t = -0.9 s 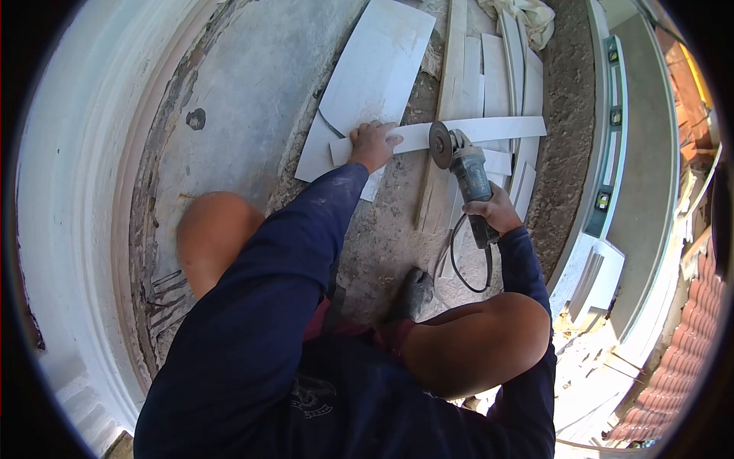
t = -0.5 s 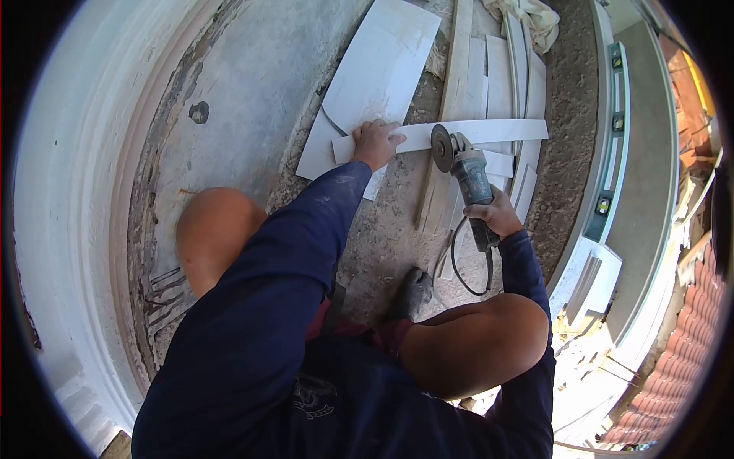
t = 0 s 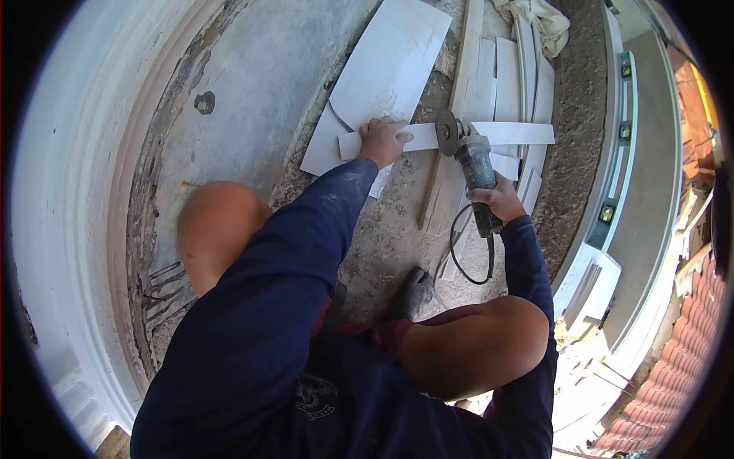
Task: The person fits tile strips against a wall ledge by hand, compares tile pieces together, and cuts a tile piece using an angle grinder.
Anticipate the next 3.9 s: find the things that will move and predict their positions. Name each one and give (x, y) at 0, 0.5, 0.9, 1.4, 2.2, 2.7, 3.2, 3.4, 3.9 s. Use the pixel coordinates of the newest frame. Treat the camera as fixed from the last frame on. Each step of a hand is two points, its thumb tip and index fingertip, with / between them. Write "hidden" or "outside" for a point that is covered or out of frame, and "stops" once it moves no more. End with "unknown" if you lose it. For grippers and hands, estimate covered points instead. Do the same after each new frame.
angle grinder: (477, 168) (486, 166) (482, 186) (477, 185) (476, 186) (475, 183) (475, 180) (476, 181) hidden
short white tile piece: (388, 140) (384, 154) (367, 198) (380, 194) stops
long white tile strip: (452, 134) (452, 134) (452, 134) (444, 136) (435, 136) (426, 136) (421, 135) stops
left hand: (409, 137)/(404, 124) (407, 169)/(405, 138) (395, 195)/(394, 165) (396, 149)/(395, 129) (394, 143)/(395, 132) stops
right hand: (470, 195)/(475, 180) (477, 196)/(483, 183) (474, 218)/(482, 202) stops

